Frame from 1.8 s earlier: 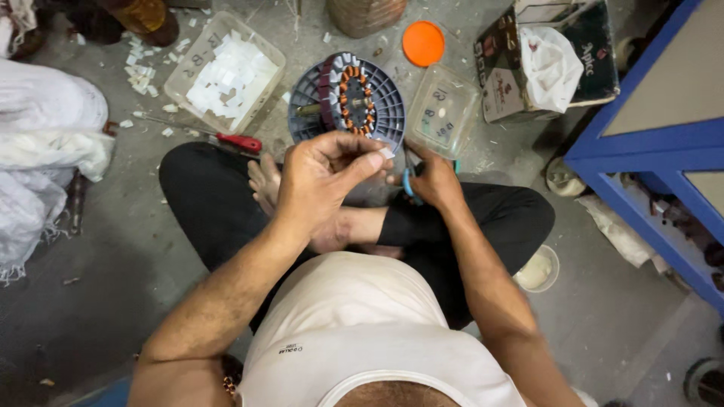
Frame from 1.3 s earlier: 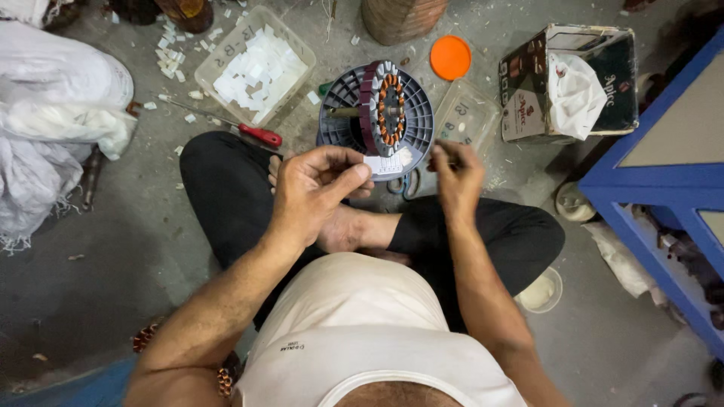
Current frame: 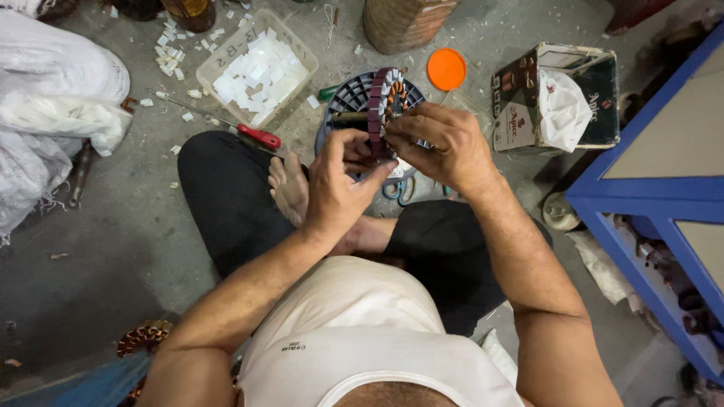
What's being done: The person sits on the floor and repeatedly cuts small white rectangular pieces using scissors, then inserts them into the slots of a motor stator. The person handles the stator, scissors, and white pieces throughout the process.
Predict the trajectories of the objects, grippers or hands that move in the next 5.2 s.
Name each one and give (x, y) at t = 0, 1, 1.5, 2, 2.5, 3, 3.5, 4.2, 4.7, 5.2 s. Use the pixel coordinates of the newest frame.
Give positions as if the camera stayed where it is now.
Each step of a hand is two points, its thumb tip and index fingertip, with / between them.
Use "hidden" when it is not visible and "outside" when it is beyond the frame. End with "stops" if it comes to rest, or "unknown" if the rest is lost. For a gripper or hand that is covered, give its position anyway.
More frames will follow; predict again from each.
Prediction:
blue-handled scissors: (399, 187) (399, 187) (399, 187) (399, 187) (399, 187) (399, 187) (399, 187) hidden hidden (429, 162)
left hand: (390, 164)/(365, 137) (388, 151)/(374, 113) (392, 153)/(377, 114) (392, 154)/(376, 122) (386, 154)/(367, 120) (388, 175)/(381, 75) (367, 164)/(378, 52) (275, 106)/(272, 92) (266, 77)/(258, 79) (304, 126)/(294, 107)
right hand: (389, 144)/(392, 125) (393, 127)/(401, 117) (396, 127)/(396, 114) (395, 133)/(398, 118) (394, 134)/(399, 111) (419, 172)/(422, 167) (386, 187)/(402, 172) (388, 183)/(394, 168) (391, 184)/(410, 151) (424, 187)/(435, 161)

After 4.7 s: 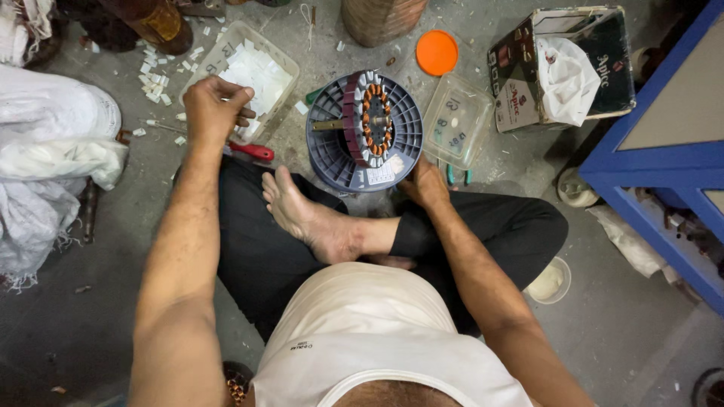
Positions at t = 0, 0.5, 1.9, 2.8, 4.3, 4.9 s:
blue-handled scissors: hidden (426, 155) (430, 202) (433, 172) hidden (396, 191)
small white insulation piece: hidden (290, 125) (427, 160) (417, 163) (383, 192) hidden
left hand: (251, 88)/(244, 91) (289, 138)/(275, 121) (420, 161)/(422, 149) (409, 166)/(411, 156) (374, 190)/(373, 185) (361, 149)/(350, 133)
right hand: (395, 177)/(410, 141) (427, 179)/(437, 149) (411, 256)/(429, 179) (410, 211)/(439, 152) (390, 187)/(392, 180) (383, 125)/(383, 107)

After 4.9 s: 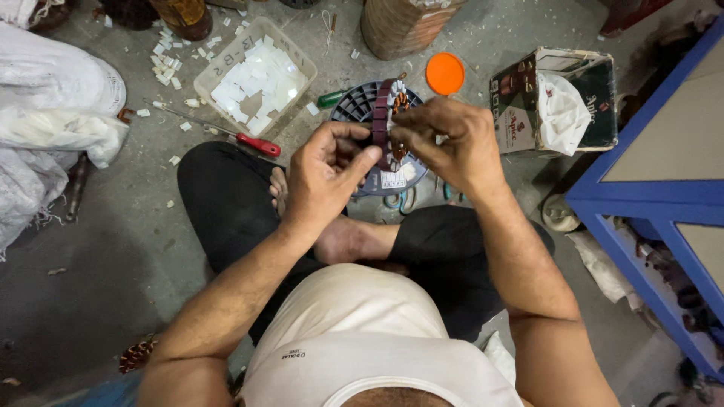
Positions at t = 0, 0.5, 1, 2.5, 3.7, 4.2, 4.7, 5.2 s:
left hand: (375, 153)/(366, 137) (383, 151)/(372, 124) (383, 151)/(374, 122) (378, 134)/(375, 121) (381, 176)/(377, 76) (306, 75)/(284, 27) (267, 105)/(263, 88) (275, 83)/(265, 84)
right hand: (400, 133)/(401, 116) (402, 132)/(394, 109) (399, 130)/(401, 104) (400, 127)/(410, 119) (387, 192)/(398, 183) (385, 189)/(402, 168) (388, 190)/(404, 165) (392, 187)/(410, 158)

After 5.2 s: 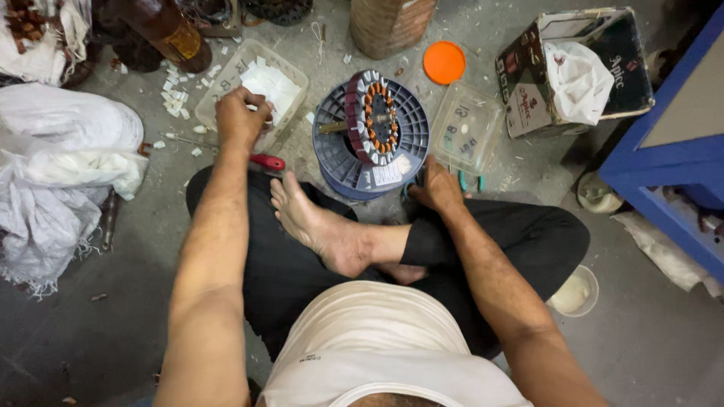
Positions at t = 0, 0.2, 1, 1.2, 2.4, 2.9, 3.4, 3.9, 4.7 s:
blue-handled scissors: (409, 190) (417, 183) (457, 214) (447, 232) (438, 229) (433, 223) hidden hidden (412, 192)
small white insulation piece: hidden hidden (411, 191) (425, 192) (430, 188) (425, 190) (408, 200) (406, 193) (391, 133)
left hand: (277, 101)/(268, 103) (274, 108)/(264, 109) (406, 198)/(406, 182) (424, 193)/(426, 177) (426, 192)/(426, 180) (421, 193)/(421, 180) (399, 205)/(398, 194) (395, 199)/(396, 188) (372, 159)/(371, 149)
right hand: (408, 187)/(424, 155) (413, 183)/(422, 156) (443, 264)/(447, 200) (434, 288)/(438, 216) (427, 285)/(437, 216) (415, 274)/(429, 206) (413, 173)/(414, 166) (418, 204)/(420, 191) (401, 144)/(401, 128)

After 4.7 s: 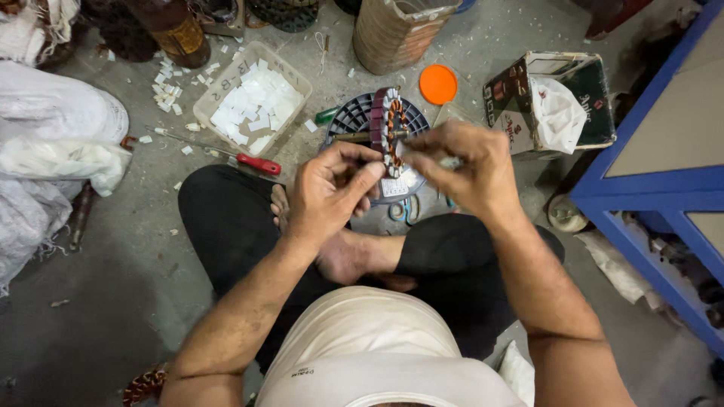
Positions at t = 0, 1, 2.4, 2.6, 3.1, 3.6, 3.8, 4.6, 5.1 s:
clear plastic lid marked 13-BS: (458, 149) (458, 149) (458, 149) (458, 149) (458, 149) (471, 147) (511, 168) (440, 244) (539, 127)
left hand: (378, 170)/(377, 160) (379, 135)/(382, 120) (384, 141)/(379, 129) (380, 139)/(376, 125) (383, 238)/(387, 224) (408, 249)/(417, 232) (401, 245)/(411, 226) (332, 266)/(336, 241) (223, 119)/(189, 97)
right hand: (409, 158)/(411, 143) (406, 132)/(410, 121) (412, 145)/(412, 123) (404, 143)/(407, 120) (437, 191)/(441, 169) (460, 173)/(471, 170) (504, 214)/(525, 203) (459, 284)/(465, 252) (559, 199)/(594, 161)

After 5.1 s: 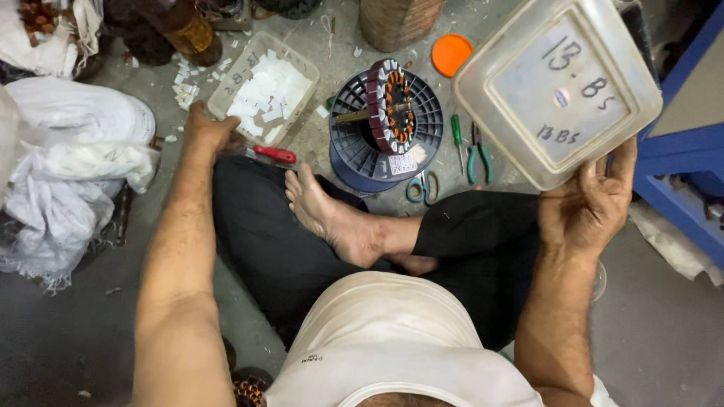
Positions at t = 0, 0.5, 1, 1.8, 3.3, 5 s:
clear plastic tub of white pieces: (264, 88) (213, 183) (262, 229) (285, 203) (260, 231) hidden
clear plastic lid marked 13-BS: (558, 86) (368, 227) (289, 225) (286, 200) (264, 232) hidden
left hand: (241, 115)/(209, 97) (132, 203)/(111, 152) (203, 240)/(187, 212) (179, 213)/(189, 188) (202, 273)/(195, 243) outside
right hand: (588, 165)/(631, 120) (461, 205)/(459, 142) (336, 205)/(343, 160) (326, 181)/(334, 141) (323, 204)/(312, 171) (365, 242)/(340, 186)

